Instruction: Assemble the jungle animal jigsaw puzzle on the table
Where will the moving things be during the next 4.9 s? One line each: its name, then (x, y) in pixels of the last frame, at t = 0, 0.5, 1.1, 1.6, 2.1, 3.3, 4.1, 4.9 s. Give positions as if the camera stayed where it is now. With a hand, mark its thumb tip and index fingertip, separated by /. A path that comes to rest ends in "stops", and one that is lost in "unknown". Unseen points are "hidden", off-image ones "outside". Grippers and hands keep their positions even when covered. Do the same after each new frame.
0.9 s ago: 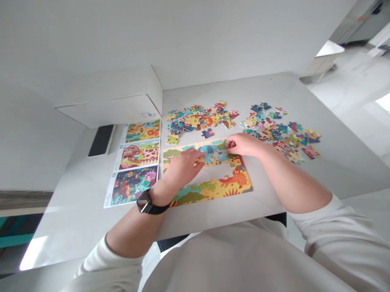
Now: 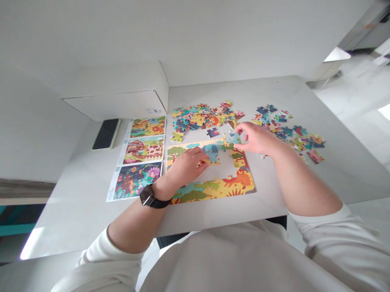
light blue elephant puzzle piece: (232, 138) (234, 143) (229, 150) (212, 149) (211, 150) (222, 146) (219, 147) (218, 149)
left hand: (207, 163)/(209, 162) (207, 163)/(210, 162) (207, 162)/(210, 156) (208, 151)/(202, 146) (206, 151)/(204, 145) (194, 145)/(195, 138) (197, 159)/(199, 158) (197, 161)/(200, 161)
right hand: (236, 147)/(236, 136) (237, 151)/(237, 139) (234, 158)/(233, 147) (219, 152)/(221, 147) (228, 137)/(226, 139) (224, 145)/(229, 141) (222, 149)/(228, 145) (220, 151)/(225, 148)

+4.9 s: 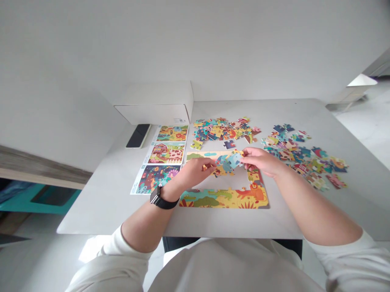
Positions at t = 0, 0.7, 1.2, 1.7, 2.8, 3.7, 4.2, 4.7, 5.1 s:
light blue elephant puzzle piece: (235, 160) (238, 166) (233, 173) (227, 163) (231, 163) (238, 168) (237, 167) (239, 166) (239, 166)
left hand: (214, 168)/(216, 169) (215, 168)/(216, 169) (227, 171)/(222, 173) (225, 168)/(217, 169) (224, 168)/(218, 171) (220, 168)/(219, 167) (219, 170)/(222, 169) (220, 174)/(224, 173) (220, 174)/(223, 173)
right hand: (236, 162)/(241, 159) (236, 159)/(239, 161) (233, 160)/(231, 165) (231, 163)/(232, 164) (233, 162)/(233, 164) (232, 163)/(237, 164) (233, 161)/(236, 162) (246, 160)/(242, 156) (244, 174)/(238, 164)

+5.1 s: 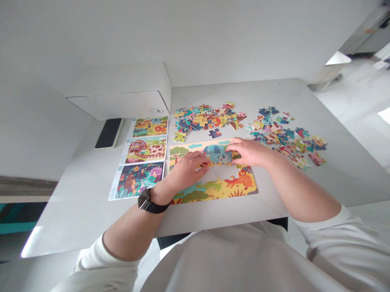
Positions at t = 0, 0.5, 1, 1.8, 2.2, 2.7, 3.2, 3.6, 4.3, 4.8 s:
left hand: (208, 166)/(211, 165) (208, 167)/(211, 165) (208, 167)/(211, 165) (182, 160)/(183, 150) (181, 164)/(186, 153) (179, 157)/(183, 150) (178, 159)/(178, 152) (196, 190)/(203, 161) stops
right hand: (232, 162)/(225, 154) (232, 163)/(223, 154) (230, 162)/(224, 154) (232, 163)/(225, 155) (230, 161)/(224, 150) (230, 158)/(224, 150) (234, 155)/(227, 145) (236, 181)/(225, 152) stops

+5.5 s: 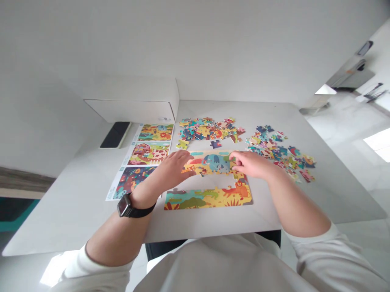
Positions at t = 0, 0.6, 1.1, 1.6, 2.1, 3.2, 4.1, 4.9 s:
lion face puzzle piece: (216, 133) (216, 133) (216, 133) (216, 133) (216, 132) (212, 167) (222, 175) (228, 183)
left hand: (195, 173)/(196, 159) (194, 170)/(194, 161) (196, 170)/(197, 162) (198, 166)/(202, 165) (194, 164)/(200, 163) (207, 166)/(204, 171) (215, 175)/(211, 181) (217, 197)/(225, 186)
right hand: (233, 169)/(229, 162) (231, 180)/(231, 172) (230, 179)/(230, 172) (229, 160)/(230, 158) (215, 137)/(221, 128) (219, 173)/(212, 154) (226, 170)/(226, 170) (234, 177)/(232, 176)

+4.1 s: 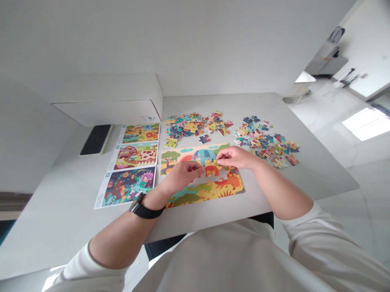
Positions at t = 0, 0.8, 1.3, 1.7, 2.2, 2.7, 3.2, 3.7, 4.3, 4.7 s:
lion face puzzle piece: (212, 169) (220, 176) stops
left hand: (206, 169)/(202, 176) (210, 191)/(217, 179) (212, 193)/(218, 182) (212, 193)/(217, 183) (200, 195)/(200, 165) (201, 195)/(201, 166) (201, 179)/(200, 161) (190, 166)/(191, 163) (175, 161)/(176, 156) (176, 163)/(178, 157)
right hand: (216, 164)/(216, 164) (226, 169)/(224, 169) (228, 172)/(228, 169) (226, 172)/(226, 168) (222, 171)/(214, 158) (224, 176)/(213, 162) (222, 171)/(214, 160) (222, 159)/(217, 155) stops

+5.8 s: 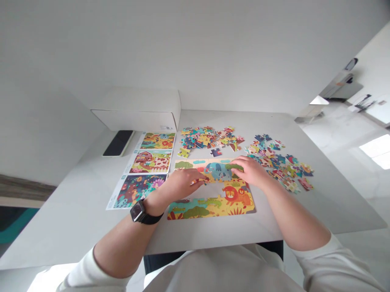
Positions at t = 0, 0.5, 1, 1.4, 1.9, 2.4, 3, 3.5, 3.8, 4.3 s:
left hand: (202, 180)/(206, 181) (186, 165)/(188, 165) (186, 164)/(186, 157) (187, 164)/(187, 158) (186, 164)/(186, 159) (186, 165)/(187, 160) (191, 166)/(194, 158) (188, 161)/(190, 156) (189, 162)/(192, 158) (191, 165)/(195, 159)
right hand: (232, 169)/(228, 166) (230, 163)/(227, 159) (224, 150)/(220, 146) (229, 149)/(225, 149) (232, 147)/(232, 142) (231, 147)/(232, 144) (210, 148)/(205, 141) (219, 142)/(218, 137) (208, 148)/(204, 144) (215, 138)/(216, 136)

